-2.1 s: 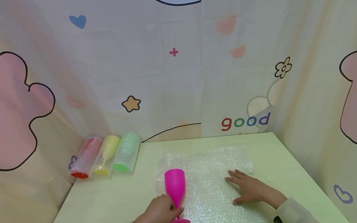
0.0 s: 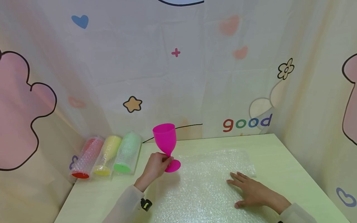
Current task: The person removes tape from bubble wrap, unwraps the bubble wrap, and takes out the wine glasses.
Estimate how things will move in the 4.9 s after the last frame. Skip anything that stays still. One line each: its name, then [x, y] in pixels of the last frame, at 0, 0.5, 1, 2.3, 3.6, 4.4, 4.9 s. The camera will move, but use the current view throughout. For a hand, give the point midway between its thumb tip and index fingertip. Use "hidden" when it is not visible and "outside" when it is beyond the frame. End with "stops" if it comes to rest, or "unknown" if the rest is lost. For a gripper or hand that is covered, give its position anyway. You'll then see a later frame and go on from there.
pink plastic wine glass: [167, 145] [166, 139] [167, 135] stops
left hand: [174, 159] [174, 151] [174, 146] [173, 146] [169, 151] [160, 153] [146, 150]

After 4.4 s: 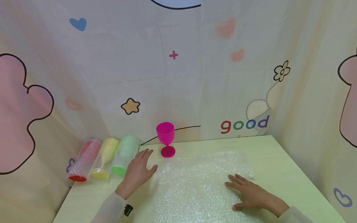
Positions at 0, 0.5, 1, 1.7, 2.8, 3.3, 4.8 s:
green plastic wine glass: [126, 154] [126, 154] [126, 154] [127, 154] [129, 157] [130, 157] [181, 178]
clear bubble wrap sheet: [126, 155] [126, 155] [127, 155] [128, 155] [129, 157] [131, 158] [182, 180]
left hand: [158, 155] [144, 152] [134, 151] [133, 151] [136, 154] [137, 155] [182, 174]

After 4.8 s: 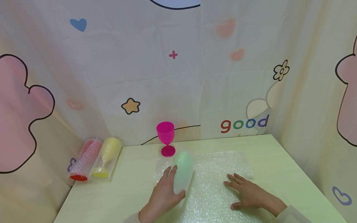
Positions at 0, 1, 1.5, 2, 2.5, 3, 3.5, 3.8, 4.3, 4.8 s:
green plastic wine glass: [181, 177] [188, 181] [187, 181] [190, 182] [192, 184] [192, 184] [196, 184] stops
clear bubble wrap sheet: [182, 178] [188, 183] [188, 183] [191, 183] [193, 185] [193, 186] [196, 186] stops
left hand: [182, 173] [189, 176] [187, 175] [191, 178] [191, 179] [191, 180] [197, 180] stops
right hand: [225, 189] [212, 179] [199, 178] [197, 179] [199, 179] [198, 176] [197, 177] [199, 177] [200, 178] [201, 180]

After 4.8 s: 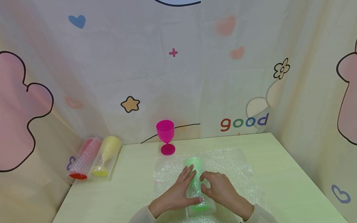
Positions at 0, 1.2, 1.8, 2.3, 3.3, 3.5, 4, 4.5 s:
right hand: [201, 179] [204, 181] [200, 184] [203, 185] [201, 184] [202, 181] [203, 168] [201, 160]

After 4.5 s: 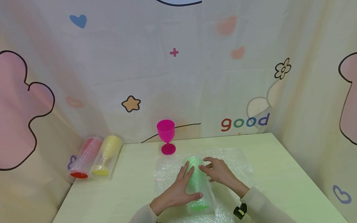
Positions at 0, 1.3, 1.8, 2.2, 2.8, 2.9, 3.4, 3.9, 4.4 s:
green plastic wine glass: [196, 182] [194, 186] [193, 187] [194, 187] [192, 188] [192, 188] [190, 187] [191, 187] [187, 188]
clear bubble wrap sheet: [199, 185] [200, 187] [200, 187] [200, 187] [201, 187] [202, 187] stops
right hand: [201, 160] [206, 157] [208, 158] [204, 155] [208, 155] [210, 155] [215, 151] [205, 175] [207, 178]

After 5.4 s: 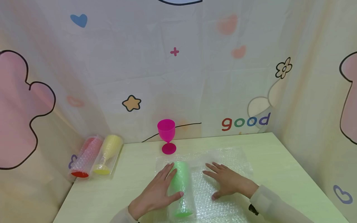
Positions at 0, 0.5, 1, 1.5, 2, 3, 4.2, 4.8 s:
green plastic wine glass: [181, 187] [182, 187] [177, 188] [173, 187] [173, 188] [164, 187] [152, 188] [147, 189]
clear bubble wrap sheet: [200, 189] [200, 189] [197, 190] [195, 190] [195, 190] [190, 191] [186, 191] [185, 191]
left hand: [183, 176] [194, 177] [181, 179] [173, 178] [184, 177] [161, 180] [147, 184] [144, 187]

